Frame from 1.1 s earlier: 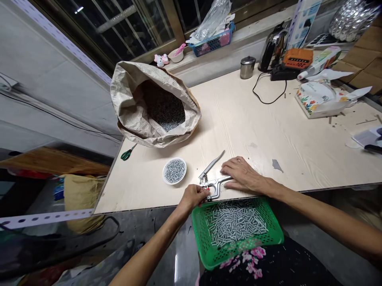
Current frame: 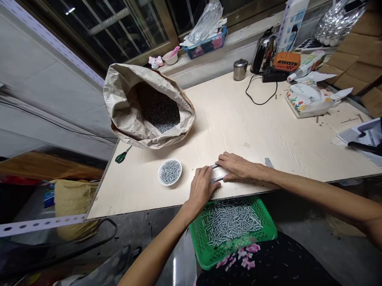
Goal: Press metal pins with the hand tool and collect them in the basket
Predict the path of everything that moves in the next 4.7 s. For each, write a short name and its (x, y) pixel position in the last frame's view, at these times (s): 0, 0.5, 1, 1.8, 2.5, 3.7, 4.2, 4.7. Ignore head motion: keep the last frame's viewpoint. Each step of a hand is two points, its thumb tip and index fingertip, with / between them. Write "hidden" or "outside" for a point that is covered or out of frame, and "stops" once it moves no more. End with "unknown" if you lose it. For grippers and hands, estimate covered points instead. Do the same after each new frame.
silver hand press pliers: (215, 174) (217, 173) (207, 179) (207, 177) (206, 176) (206, 177) (207, 176) (203, 173)
small metal pin: (201, 189) (199, 187) (197, 184) (196, 203) hidden hidden hidden hidden
left hand: (216, 181)/(213, 170) (221, 173)/(220, 175) (195, 185)/(196, 190) (192, 201)/(195, 199) (159, 178)/(161, 178) (200, 186)/(200, 189) (204, 189)/(201, 193) (205, 189)/(202, 193)
right hand: (223, 180)/(218, 168) (220, 171)/(224, 173) (221, 178)/(218, 175) (220, 174)/(220, 177) (220, 175)/(219, 177) (218, 177)/(218, 178) (218, 175)/(219, 178) (202, 187)/(201, 186)

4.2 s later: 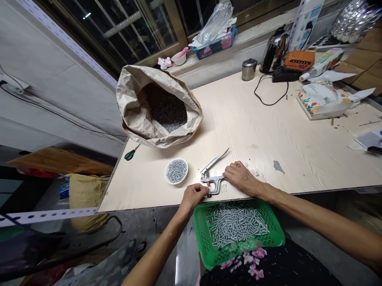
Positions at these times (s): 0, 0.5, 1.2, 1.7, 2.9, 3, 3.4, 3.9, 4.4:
right hand: (225, 176)/(226, 179) (208, 187)/(207, 185) (226, 168)/(225, 168) (228, 178)/(229, 182) (234, 182)/(232, 187) (234, 181)/(232, 186) (230, 181)/(231, 182) (230, 187)/(224, 171) (232, 185)/(223, 162)

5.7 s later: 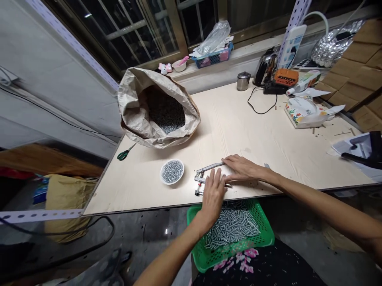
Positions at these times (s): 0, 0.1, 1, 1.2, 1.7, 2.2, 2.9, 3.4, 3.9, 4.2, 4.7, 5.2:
silver hand press pliers: (205, 176) (204, 178) (206, 177) (205, 176) (204, 176) (204, 177) (204, 175) (205, 174) (204, 179) (205, 180) (206, 180) (214, 175)
small metal pin: hidden hidden hidden hidden hidden hidden (196, 181) (198, 182) (199, 189) (200, 191) (200, 192) hidden
left hand: (222, 184)/(226, 176) (225, 189)/(228, 181) (199, 183)/(195, 190) (199, 184)/(199, 187) (168, 167)/(170, 166) (170, 163)/(173, 164) (197, 179)/(196, 181) (200, 181)/(199, 183) (204, 190)/(199, 194) (203, 193)/(200, 196) (202, 192)/(199, 197) (218, 182)/(216, 167)
right hand: (225, 177)/(221, 165) (226, 168)/(223, 165) (221, 156)/(218, 159) (220, 155)/(217, 158) (220, 156)/(217, 159) (220, 156)/(216, 158) (214, 174)/(216, 178) (216, 173)/(217, 177) (214, 177)/(216, 180) (217, 189)/(210, 168) (219, 186)/(213, 165) (221, 184)/(217, 170)

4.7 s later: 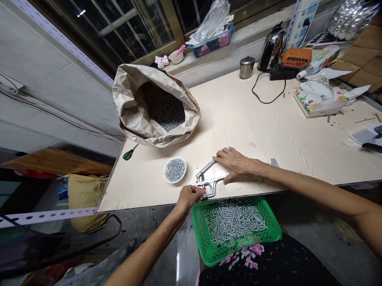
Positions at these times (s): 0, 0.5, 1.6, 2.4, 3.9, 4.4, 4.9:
silver hand press pliers: (209, 178) (218, 172) (203, 177) (207, 174) (206, 174) (207, 174) (208, 178)
left hand: (206, 190)/(203, 195) (221, 179)/(219, 164) (229, 186)/(231, 182) (199, 181)/(200, 185) (199, 182)/(199, 183) (203, 183)/(201, 187) (205, 189)/(202, 194)
right hand: (223, 183)/(216, 162) (225, 181)/(220, 167) (222, 154)/(221, 156) (220, 176)/(222, 178) (219, 173)/(222, 177) (219, 174)/(223, 177) (221, 189)/(213, 165)

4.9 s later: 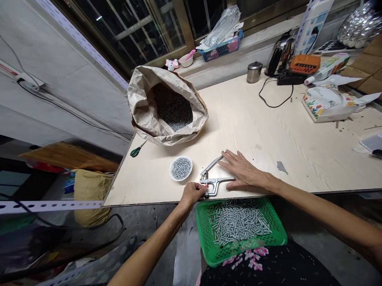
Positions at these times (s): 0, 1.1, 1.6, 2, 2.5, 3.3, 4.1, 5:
silver hand press pliers: (213, 178) (223, 174) (223, 173) (208, 175) (213, 175) (211, 175) (211, 176) (208, 167)
small metal pin: hidden hidden hidden hidden hidden hidden (186, 168) (205, 180)
left hand: (210, 188)/(206, 193) (225, 181)/(223, 166) (225, 176)/(224, 174) (229, 186)/(232, 183) (204, 182)/(202, 186) (191, 173)/(190, 173) (187, 170)/(187, 171) (208, 181)/(207, 181)
right hand: (226, 189)/(218, 165) (229, 183)/(225, 168) (225, 174)/(227, 171) (228, 157)/(228, 159) (229, 156)/(227, 158) (230, 156)/(227, 160) (227, 162)/(224, 160) (208, 178)/(203, 180)

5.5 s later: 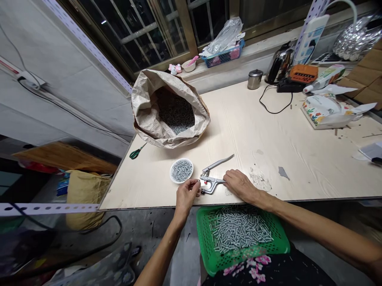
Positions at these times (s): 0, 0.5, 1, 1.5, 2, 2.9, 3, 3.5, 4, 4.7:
silver hand press pliers: (213, 177) (212, 177) (213, 178) (213, 182) (213, 183) (225, 176) (225, 175) (207, 179) (211, 179) (210, 180)
small metal pin: (199, 182) (203, 187) (205, 189) (207, 193) (208, 194) hidden hidden hidden hidden hidden
left hand: (201, 182)/(200, 183) (206, 184)/(204, 189) (208, 189)/(204, 190) (211, 195)/(207, 197) (212, 196)/(208, 198) (226, 178)/(224, 176) (226, 178)/(224, 174) (229, 189)/(231, 185) (205, 187)/(201, 192) (186, 172)/(184, 176)
right hand: (225, 182)/(227, 184) (224, 178)/(227, 183) (224, 179)/(227, 182) (227, 192)/(219, 169) (228, 189)/(220, 167) (228, 175)/(231, 176) (228, 176)/(230, 173) (227, 159)/(227, 162) stops

